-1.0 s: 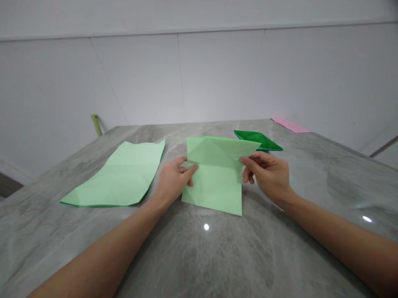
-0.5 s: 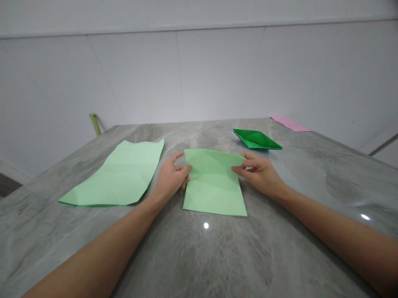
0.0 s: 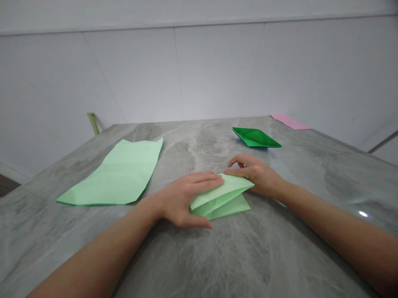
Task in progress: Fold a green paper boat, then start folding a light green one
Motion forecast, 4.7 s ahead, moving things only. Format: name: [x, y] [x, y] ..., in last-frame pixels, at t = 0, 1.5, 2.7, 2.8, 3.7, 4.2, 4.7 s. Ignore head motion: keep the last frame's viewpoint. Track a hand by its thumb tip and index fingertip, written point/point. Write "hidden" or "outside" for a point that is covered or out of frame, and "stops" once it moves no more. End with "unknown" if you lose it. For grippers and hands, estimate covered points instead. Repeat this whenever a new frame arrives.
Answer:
small folded light green paper: [221, 196] [210, 179] [212, 185] [212, 186] [218, 195] [216, 195] [231, 209]
left hand: [209, 224]/[228, 185] [193, 178]/[203, 171] [196, 199]/[219, 192] [196, 199]/[222, 190] [227, 209]/[228, 197] [217, 199]/[222, 189] [233, 228]/[244, 209]
right hand: [234, 178]/[222, 176] [220, 197]/[208, 180] [225, 190]/[220, 165] [228, 195]/[221, 164] [223, 175]/[229, 156] [224, 177]/[227, 156] [217, 177]/[224, 157]

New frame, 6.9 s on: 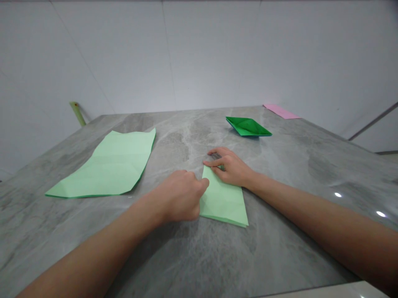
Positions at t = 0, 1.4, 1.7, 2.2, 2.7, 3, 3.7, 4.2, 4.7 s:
small folded light green paper: [220, 192] [216, 178] stops
left hand: [194, 195]/[197, 195] [217, 193]/[209, 168] [212, 188]/[207, 167] [206, 202]/[225, 181] [213, 196]/[215, 176] [214, 193]/[199, 160] [205, 182]/[199, 164] [209, 194]/[195, 157] [210, 192]/[194, 157]
right hand: [212, 167]/[202, 165] [212, 166]/[205, 153] [212, 167]/[207, 154] [218, 161]/[218, 155] [216, 166]/[214, 160] [216, 169]/[214, 170] [218, 169]/[205, 159] [216, 172]/[199, 164] [213, 176]/[197, 167]

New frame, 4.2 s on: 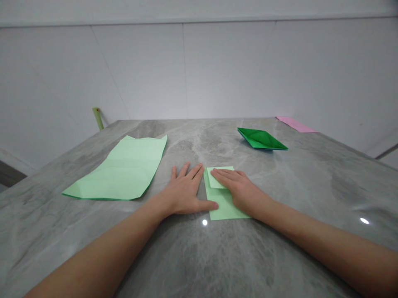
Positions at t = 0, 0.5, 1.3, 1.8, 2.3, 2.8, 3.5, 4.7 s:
right hand: [227, 185]/[209, 174] [223, 189]/[207, 178] [219, 193]/[204, 181] [217, 194]/[203, 185] [217, 195]/[204, 186] [218, 192]/[205, 188] [222, 179]/[209, 173] [224, 189]/[213, 190]

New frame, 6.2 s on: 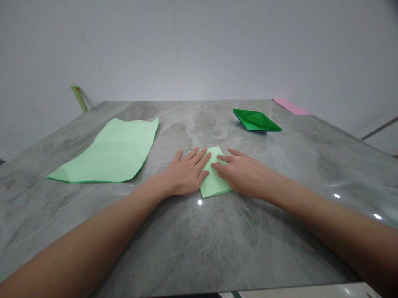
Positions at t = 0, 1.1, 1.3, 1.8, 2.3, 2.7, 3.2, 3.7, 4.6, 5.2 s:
small folded light green paper: [212, 171] [214, 171] [214, 170] [212, 170] [213, 171] [212, 171] [212, 170] [212, 170] [209, 172] [213, 152]
right hand: [222, 172]/[217, 174] [204, 182]/[200, 163] [204, 185]/[201, 164] [203, 185]/[200, 164] [204, 185]/[201, 165] [203, 186]/[200, 165] [204, 187]/[200, 163] [210, 204]/[217, 175] [212, 173]/[214, 166] [216, 155]/[233, 127]

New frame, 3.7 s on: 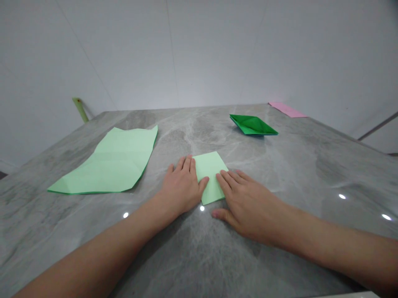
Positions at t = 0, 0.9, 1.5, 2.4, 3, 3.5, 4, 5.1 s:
small folded light green paper: [211, 176] [208, 179] [211, 159] [207, 175] [203, 169] [187, 161] [209, 186] [214, 154]
left hand: [205, 177]/[194, 159] [195, 169]/[191, 163] [198, 156]/[194, 153] [206, 164]/[203, 165] [194, 151]/[191, 154] [178, 142]/[176, 148] [195, 150]/[194, 157] [205, 163]/[203, 170]
right hand: [210, 211]/[216, 181] [211, 179]/[213, 172] [214, 162]/[229, 133] [206, 171]/[206, 168] [208, 169]/[209, 172] [213, 166]/[218, 171] [209, 176]/[205, 169] [213, 157]/[214, 156]

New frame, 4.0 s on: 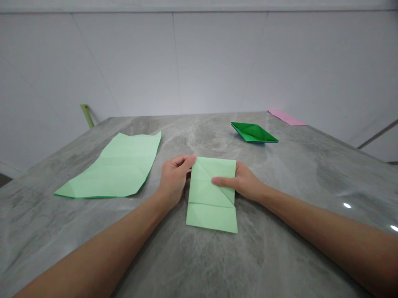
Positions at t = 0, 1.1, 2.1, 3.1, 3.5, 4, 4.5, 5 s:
small folded light green paper: [213, 193] [217, 161] [209, 182] [212, 186] stops
left hand: [199, 157]/[198, 164] [208, 170]/[206, 177] [201, 181]/[210, 172] [211, 202]/[220, 184] [211, 205]/[221, 185] [212, 206]/[220, 185] [214, 216]/[216, 177] [214, 220]/[216, 179]
right hand: [212, 182]/[208, 175] [217, 164]/[217, 163] [223, 182]/[208, 180] [221, 166]/[225, 151] [221, 168]/[225, 151] [220, 172]/[223, 150] [217, 178]/[222, 150] [214, 187]/[217, 156]

